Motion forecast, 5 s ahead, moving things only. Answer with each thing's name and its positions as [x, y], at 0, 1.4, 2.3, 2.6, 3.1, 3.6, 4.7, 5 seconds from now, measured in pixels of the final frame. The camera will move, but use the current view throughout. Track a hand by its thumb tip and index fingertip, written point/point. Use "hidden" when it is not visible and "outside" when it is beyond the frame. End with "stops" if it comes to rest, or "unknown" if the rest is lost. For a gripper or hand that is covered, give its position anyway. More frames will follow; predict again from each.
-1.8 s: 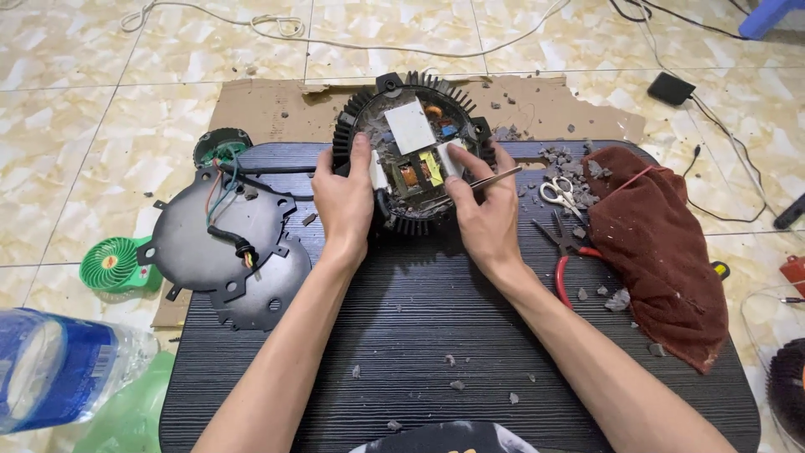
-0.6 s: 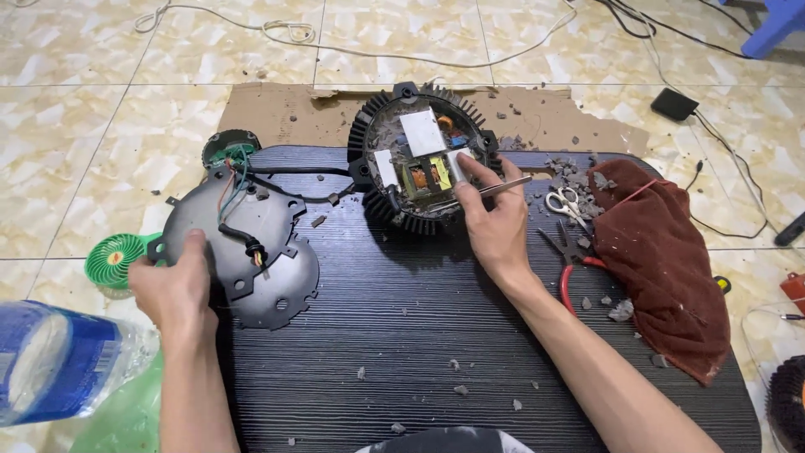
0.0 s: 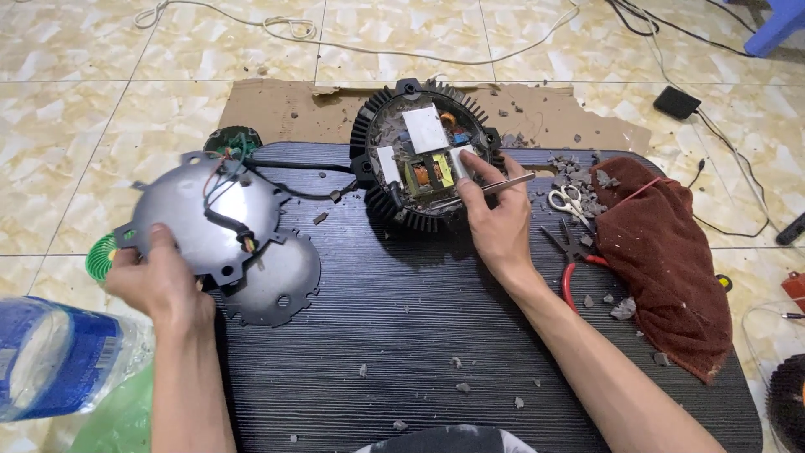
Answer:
large round metal cover with wires: [205, 220] [149, 268] [198, 279] stops
small notched metal disc: [272, 278] [272, 278] [272, 278] [272, 278] [263, 271] [262, 271] [187, 296] [189, 301]
left hand: [158, 227]/[149, 232] [123, 293]/[100, 294] [207, 358]/[213, 357] [199, 292]/[199, 318] [236, 256]/[222, 249] [280, 271]/[219, 227] [183, 310]/[165, 305] [193, 312]/[180, 313]

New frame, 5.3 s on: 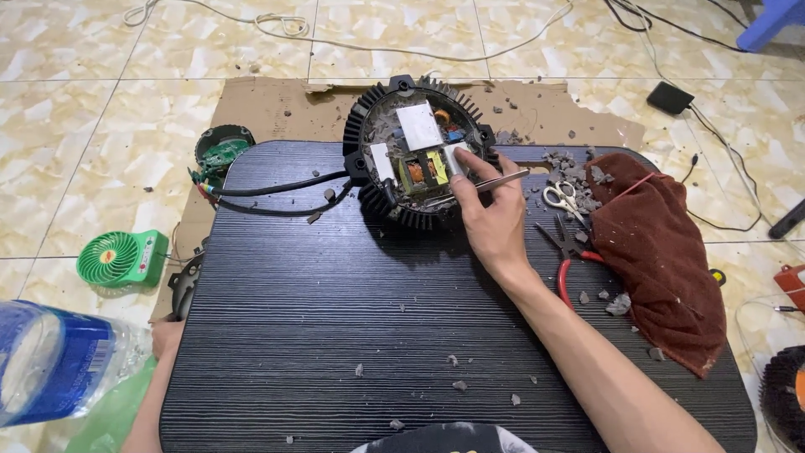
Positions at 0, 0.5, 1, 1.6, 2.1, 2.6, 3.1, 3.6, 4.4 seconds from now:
thin metal tweezers: [485, 182] [490, 183] [496, 188] [501, 188] [482, 187] [468, 194] [478, 181] stops
left hand: [192, 311]/[173, 317] [160, 244]/[146, 247] [366, 156]/[343, 165] [379, 159]/[359, 154] [375, 152]/[345, 139] [376, 156]/[332, 147] [379, 157]/[334, 147] [378, 161]/[347, 146] [377, 159]/[345, 145]
right hand: [455, 181]/[460, 152] [456, 181]/[462, 153] [464, 180]/[466, 160] [472, 183]/[479, 191] [448, 192]/[464, 182] [437, 194]/[456, 194] [454, 184]/[461, 174] [450, 185]/[465, 176] [444, 180]/[464, 175]

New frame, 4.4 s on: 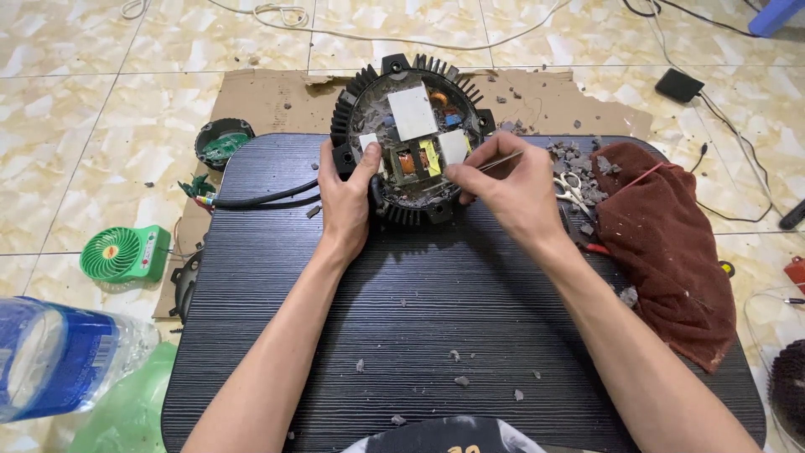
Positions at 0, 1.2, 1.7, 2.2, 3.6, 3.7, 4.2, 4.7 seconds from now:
thin metal tweezers: [473, 170] [466, 198] [449, 198] [448, 200] [451, 186] [444, 195] [447, 198] [427, 213]
left hand: [375, 151]/[343, 138] [374, 147]/[357, 147] [367, 149]/[354, 155] [367, 148]/[354, 155] [371, 149]/[350, 144] [371, 150]/[350, 145] [370, 150]/[343, 145] [370, 148]/[351, 146]
right hand: [443, 172]/[464, 167] [456, 200]/[454, 195] [471, 213]/[453, 211] [469, 231]/[448, 223] [436, 190]/[430, 189] [431, 196]/[426, 194] [435, 200]/[431, 194] [416, 209]/[408, 207]

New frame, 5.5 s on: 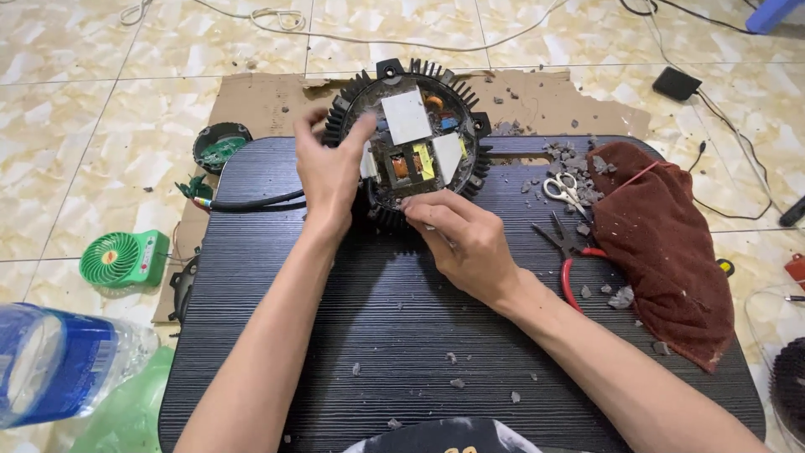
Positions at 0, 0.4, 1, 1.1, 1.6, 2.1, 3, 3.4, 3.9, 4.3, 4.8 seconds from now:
thin metal tweezers: [425, 224] [424, 231] [443, 201] [443, 208] [443, 227] [425, 239] [422, 244] [420, 244] [449, 213] [448, 206] [433, 232]
left hand: [371, 115]/[322, 110] [383, 113]/[337, 105] [383, 121]/[337, 104] [379, 128]/[334, 109] [372, 131]/[331, 116] stops
right hand: [409, 213]/[402, 216] [411, 218]/[402, 221] [423, 197]/[421, 192] [424, 205]/[420, 202] [422, 219]/[410, 219] [420, 226]/[401, 227] [424, 238]/[396, 243] [419, 247]/[403, 251] [433, 213]/[421, 207] [437, 207]/[422, 213] [424, 229]/[403, 225]

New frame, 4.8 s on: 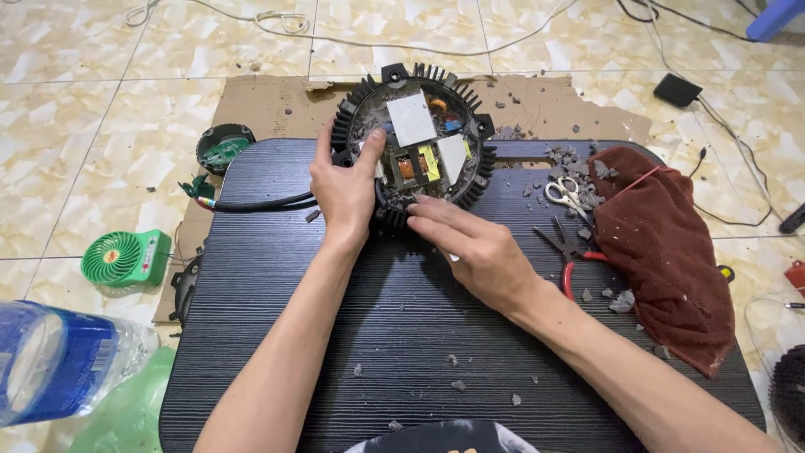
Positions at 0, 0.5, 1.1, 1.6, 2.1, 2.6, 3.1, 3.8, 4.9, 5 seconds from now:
thin metal tweezers: [438, 233] [432, 234] [535, 171] [495, 188] [475, 189] [472, 190] [463, 219] [455, 238] [466, 209] [466, 204]
left hand: [376, 131]/[335, 118] [376, 130]/[336, 120] [369, 143]/[343, 146] [372, 143]/[334, 149] stops
right hand: [428, 230]/[408, 226] [432, 247]/[405, 241] [528, 161]/[520, 143] [476, 182]/[469, 173] [458, 193]/[444, 184] [455, 191]/[441, 186] [445, 221]/[420, 225] [441, 230]/[414, 231] [443, 215]/[438, 207] [446, 210]/[441, 205]

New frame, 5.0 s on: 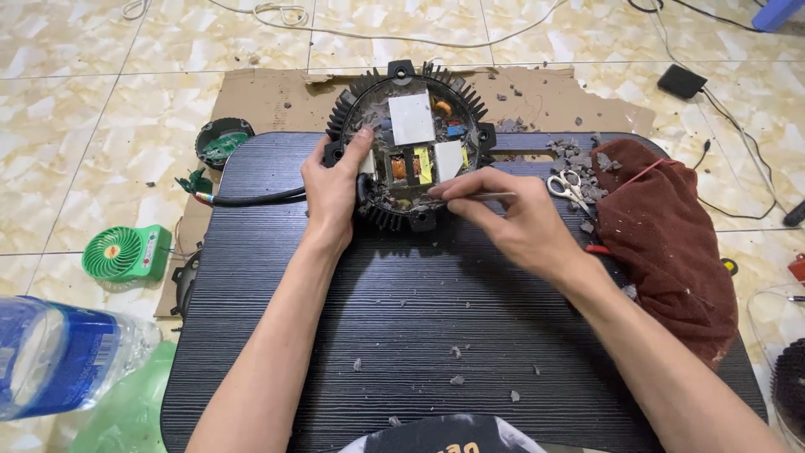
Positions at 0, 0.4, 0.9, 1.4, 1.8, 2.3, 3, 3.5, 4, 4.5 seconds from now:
thin metal tweezers: [468, 198] [459, 204] [437, 213] [462, 224] [474, 184] [478, 176] [452, 210] [454, 225] [467, 216] [476, 181]
right hand: [448, 204]/[442, 199] [444, 212]/[432, 213] [444, 222]/[429, 225] [441, 223]/[431, 209] [455, 189]/[454, 180] [460, 187]/[454, 169] [437, 207]/[428, 206] [437, 214]/[424, 214] [449, 210]/[437, 208] [453, 191]/[448, 181]

